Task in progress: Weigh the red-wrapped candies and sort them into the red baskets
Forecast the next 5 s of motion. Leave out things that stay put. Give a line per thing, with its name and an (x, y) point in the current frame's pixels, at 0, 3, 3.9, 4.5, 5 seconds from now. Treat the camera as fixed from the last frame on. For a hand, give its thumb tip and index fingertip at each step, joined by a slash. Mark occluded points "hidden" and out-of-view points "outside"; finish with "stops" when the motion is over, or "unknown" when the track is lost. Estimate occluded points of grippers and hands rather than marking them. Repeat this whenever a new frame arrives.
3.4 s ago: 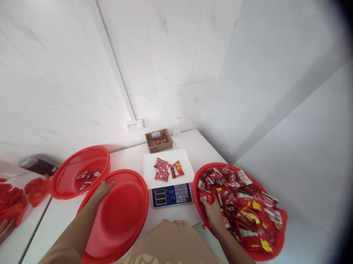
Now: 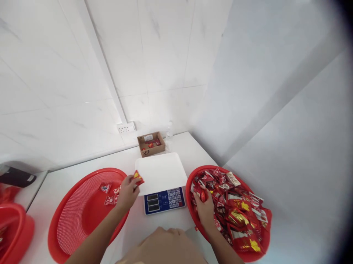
red and yellow candy packet: (137, 178) (112, 212) stops
red candy with round emblem: hidden (171, 198) (177, 210) (180, 217) (164, 220)
red candy with white label: hidden (165, 208) (129, 226) (139, 213) (149, 203)
left hand: (137, 187)/(141, 180) (156, 223)/(155, 215) (138, 227)/(139, 222) (142, 220)/(143, 221) (155, 206)/(154, 207)

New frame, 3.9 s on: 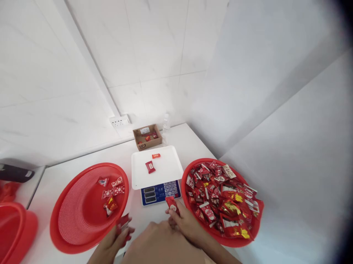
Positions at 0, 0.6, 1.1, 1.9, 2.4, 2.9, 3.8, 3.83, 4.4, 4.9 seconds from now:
red candy with round emblem: (172, 204) (173, 212) (159, 213) (154, 191) (145, 185) (151, 189) (165, 167) stops
red candy with white label: (124, 221) (134, 208) (144, 197) (149, 185) (141, 181) (147, 183) (149, 162) stops
left hand: (131, 222)/(134, 216) (135, 216)/(137, 216) (149, 203)/(148, 202) (151, 195)/(153, 188) (142, 183)/(142, 187) (148, 183)/(149, 184) (158, 170)/(157, 161) (158, 171)/(156, 160) (159, 183)/(161, 176) (143, 206)/(145, 201)
right hand: (168, 208)/(167, 205) (173, 219)/(169, 214) (162, 216)/(159, 212) (152, 194)/(153, 192) (138, 189)/(142, 187) (149, 198)/(147, 189) (169, 174)/(170, 169) (171, 176)/(172, 170) (193, 201)/(193, 188) (194, 192)/(192, 190)

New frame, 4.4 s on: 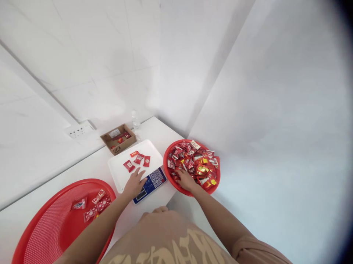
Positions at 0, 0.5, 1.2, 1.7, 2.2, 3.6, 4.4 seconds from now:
red plastic mesh basket: (65, 226) (65, 226) (65, 226) (65, 226) (65, 226) (65, 226) (61, 245)
red and white printed candy: hidden hidden (183, 162) (169, 169) (141, 166) (138, 169) (138, 169)
left hand: (145, 178)/(144, 171) (136, 205)/(137, 200) (136, 205)/(138, 198) (145, 201)/(146, 195) (133, 212)/(135, 206) (119, 201)/(121, 194) (116, 209)/(116, 198)
right hand: (177, 180)/(175, 170) (176, 173)/(175, 172) (182, 163)/(180, 161) (168, 163)/(167, 164) (142, 164)/(143, 160) (182, 168)/(182, 172) (178, 170)/(178, 168)

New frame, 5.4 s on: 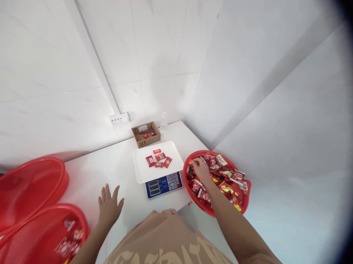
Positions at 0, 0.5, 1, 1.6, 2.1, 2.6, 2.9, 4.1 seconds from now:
red plastic mesh basket: (28, 192) (28, 191) (74, 193) (101, 183) stops
red candy with round emblem: (167, 162) (167, 162) (167, 162) (167, 162) (167, 162) (167, 162) (167, 162) (133, 165)
red candy with white label: (151, 161) (151, 161) (151, 161) (149, 160) (131, 168) (104, 180) stops
small orange-red candy: (191, 162) (175, 162) stops
left hand: (119, 197)/(116, 187) (73, 186)/(66, 181) (112, 186)/(109, 179) (151, 172)/(154, 162) (140, 163)/(145, 162) (137, 190)/(136, 179) (137, 191)/(136, 180) (136, 194)/(136, 181)
right hand: (192, 162)/(191, 162) (186, 180)/(187, 170) (184, 182)/(184, 172) (184, 182)/(185, 172) (183, 181)/(184, 172) (177, 180)/(177, 170) (161, 172)/(168, 160) (135, 156)/(135, 152)

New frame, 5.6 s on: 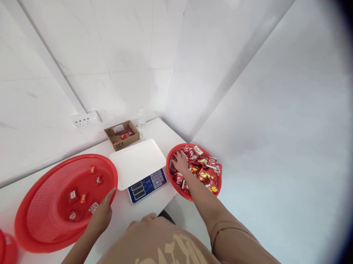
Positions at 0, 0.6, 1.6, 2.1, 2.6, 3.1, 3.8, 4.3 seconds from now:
red KitKat-style candy: hidden hidden (144, 174) (146, 155) (154, 149) stops
red candy with dark center: hidden hidden (133, 177) (130, 177) (137, 170) (132, 167) stops
red candy with cartoon print: hidden hidden (137, 185) (133, 187) (137, 183) (135, 195) (135, 193) (139, 194)
red white-dotted candy: hidden hidden hidden hidden hidden hidden (181, 161) (168, 165)
left hand: (107, 206)/(114, 190) (108, 205)/(113, 189) (139, 174)/(139, 171) (136, 179)/(134, 177) (141, 173)/(136, 168) (139, 185)/(137, 182) (139, 186)/(139, 185) (142, 184)/(143, 184)
right hand: (172, 160)/(175, 152) (173, 172)/(174, 162) (140, 181)/(140, 174) (143, 165)/(145, 159) (151, 166)/(151, 163) (179, 164)/(180, 156) (183, 162)/(180, 163) (173, 167)/(169, 167)

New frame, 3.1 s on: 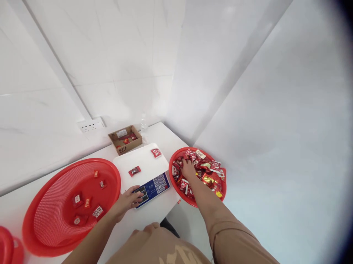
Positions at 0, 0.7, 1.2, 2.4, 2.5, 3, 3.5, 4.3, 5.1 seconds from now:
red candy with cartoon print: (138, 199) (137, 198) (142, 198) (132, 198) (132, 197) (132, 201) (132, 196) (134, 185) (146, 196)
red white-dotted candy: hidden (183, 165) (170, 169) (149, 158) stops
red and white candy: hidden hidden hidden hidden hidden hidden (177, 171) (169, 163) (146, 169)
left hand: (141, 189)/(139, 186) (142, 190)/(141, 189) (144, 188)/(145, 188) (135, 189)/(136, 187) (135, 188)/(136, 186) (135, 190)/(135, 189) (135, 194)/(134, 186) (135, 181)/(134, 177) (148, 192)/(145, 188)
right hand: (182, 168)/(183, 159) (185, 165)/(183, 167) (175, 171)/(172, 171) (175, 168)/(177, 161) (175, 167)/(177, 163) (180, 168)/(177, 167) (178, 172)/(178, 168) (169, 163)/(168, 165) (147, 189)/(148, 190)

